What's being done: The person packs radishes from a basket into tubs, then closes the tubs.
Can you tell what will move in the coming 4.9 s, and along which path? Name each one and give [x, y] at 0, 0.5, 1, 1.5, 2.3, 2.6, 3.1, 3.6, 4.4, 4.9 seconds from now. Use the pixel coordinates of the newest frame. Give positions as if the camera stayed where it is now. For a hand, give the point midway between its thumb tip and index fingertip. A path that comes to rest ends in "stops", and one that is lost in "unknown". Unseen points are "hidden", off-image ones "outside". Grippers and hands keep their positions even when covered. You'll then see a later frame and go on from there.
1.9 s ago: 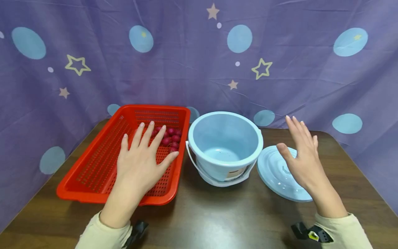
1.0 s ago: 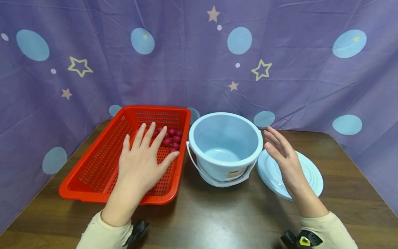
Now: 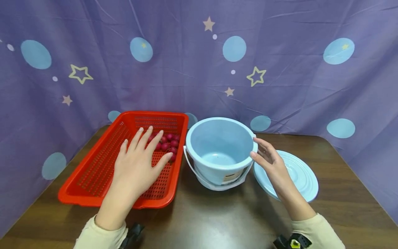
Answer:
red radish: [172, 156] [172, 156] [172, 156] [172, 156] [171, 154] [171, 154] [170, 152] [170, 147] [168, 125] [182, 124]
left hand: [162, 144] [160, 134] [169, 126] [168, 141] [166, 156] [167, 157] [166, 155] [167, 150] [167, 129] [181, 128]

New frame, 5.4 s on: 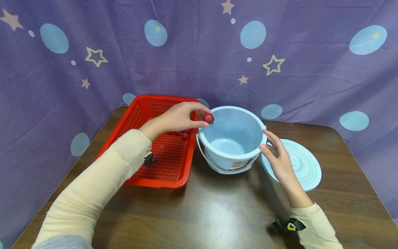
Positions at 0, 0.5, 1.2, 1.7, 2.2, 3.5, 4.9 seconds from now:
red radish: [208, 118] [211, 125] [239, 147] stops
red radish: [185, 136] [185, 136] [185, 136] [185, 136] [185, 136] [183, 137] [182, 122]
left hand: [206, 120] [208, 127] [204, 119] [187, 110] [174, 116] [181, 137] [178, 122]

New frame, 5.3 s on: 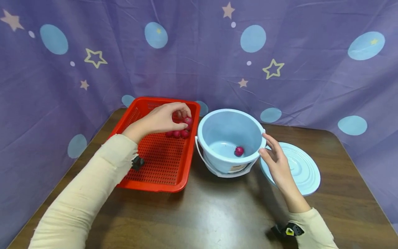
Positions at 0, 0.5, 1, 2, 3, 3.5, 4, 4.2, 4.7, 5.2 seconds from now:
red radish: [188, 121] [196, 121] [207, 125] hidden hidden hidden hidden hidden hidden hidden
left hand: [184, 122] [192, 121] [202, 125] [201, 127] [177, 123] [170, 125] [166, 131] [165, 133] [166, 131] [168, 128]

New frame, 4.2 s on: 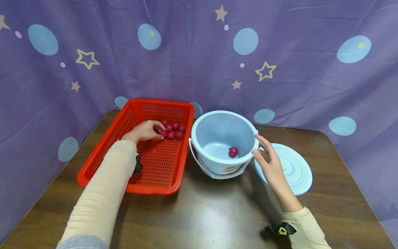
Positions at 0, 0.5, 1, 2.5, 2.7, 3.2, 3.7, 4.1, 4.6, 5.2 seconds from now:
red radish: [163, 133] [164, 131] [166, 128] [190, 124] [192, 125] [200, 127] [206, 131] [207, 133] [212, 155] hidden
left hand: [159, 134] [160, 132] [162, 129] [186, 126] [188, 126] [196, 128] [202, 133] [203, 134] [202, 128] [189, 124]

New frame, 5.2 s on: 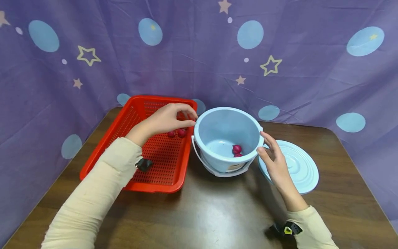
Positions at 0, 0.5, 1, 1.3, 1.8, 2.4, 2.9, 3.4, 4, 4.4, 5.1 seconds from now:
red radish: [172, 133] [172, 133] [172, 133] [172, 133] [172, 132] [173, 132] [176, 128] [176, 119] [181, 114] [187, 113] [202, 120]
left hand: [191, 121] [180, 118] [173, 121] [170, 125] [170, 130] [168, 133] [172, 128] [172, 120] [177, 115] [184, 114] [197, 121]

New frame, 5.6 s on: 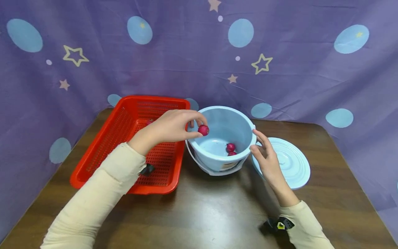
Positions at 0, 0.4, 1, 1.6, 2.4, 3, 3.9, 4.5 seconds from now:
red radish: [203, 130] [206, 132] [209, 149] stops
red radish: [175, 133] [175, 133] [175, 133] [175, 133] [175, 133] [175, 132] [172, 130] [173, 124]
left hand: [199, 132] [203, 134] [202, 126] [182, 113] [174, 127] [174, 132] [172, 132] [172, 126]

